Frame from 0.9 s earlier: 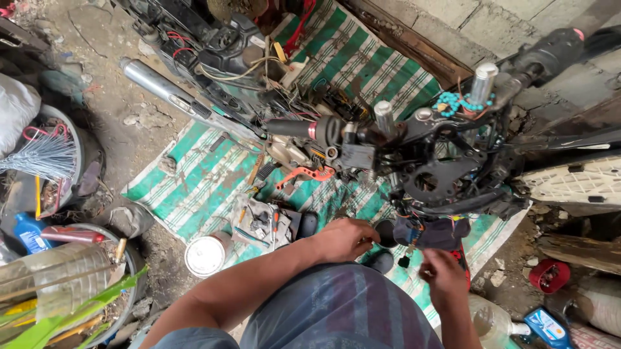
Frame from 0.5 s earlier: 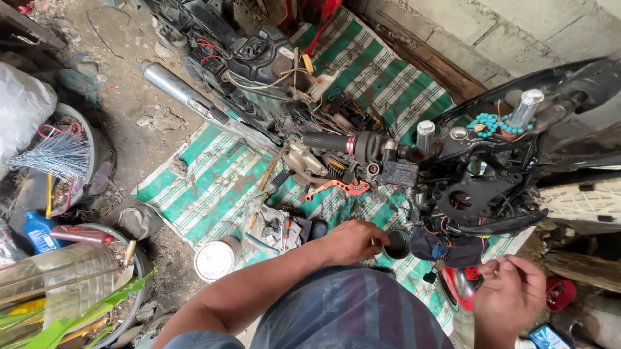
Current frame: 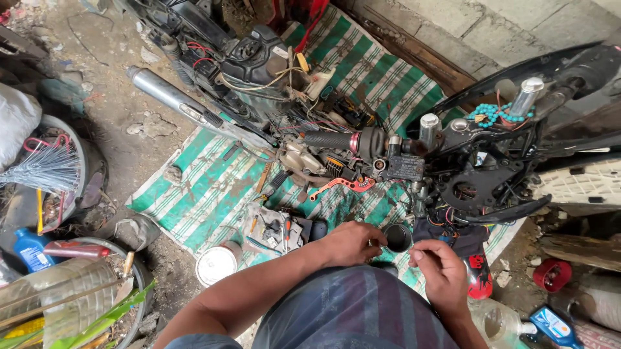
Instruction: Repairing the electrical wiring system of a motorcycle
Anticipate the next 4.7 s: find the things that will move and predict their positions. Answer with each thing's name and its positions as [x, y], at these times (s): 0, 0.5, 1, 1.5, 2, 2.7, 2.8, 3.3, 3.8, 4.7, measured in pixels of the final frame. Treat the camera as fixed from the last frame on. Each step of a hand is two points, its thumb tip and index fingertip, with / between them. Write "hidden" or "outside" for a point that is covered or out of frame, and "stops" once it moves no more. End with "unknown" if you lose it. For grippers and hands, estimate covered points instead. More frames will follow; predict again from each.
left hand: [378, 252]/[385, 245] [378, 258]/[382, 251] [378, 258]/[382, 249] [355, 196]/[357, 195] [360, 236]/[356, 234] [282, 249]/[278, 250] [292, 245]/[290, 246] [417, 217]/[409, 212] [428, 219]/[411, 219] [390, 199]/[384, 193]
right hand: [419, 253]/[415, 249] [407, 255]/[403, 251] [399, 252]/[396, 247] [397, 248]/[389, 249] [380, 255]/[377, 255] [385, 262]/[379, 258] [386, 266]/[381, 260] [442, 264]/[452, 234] [451, 254]/[446, 221] [460, 248]/[464, 230]

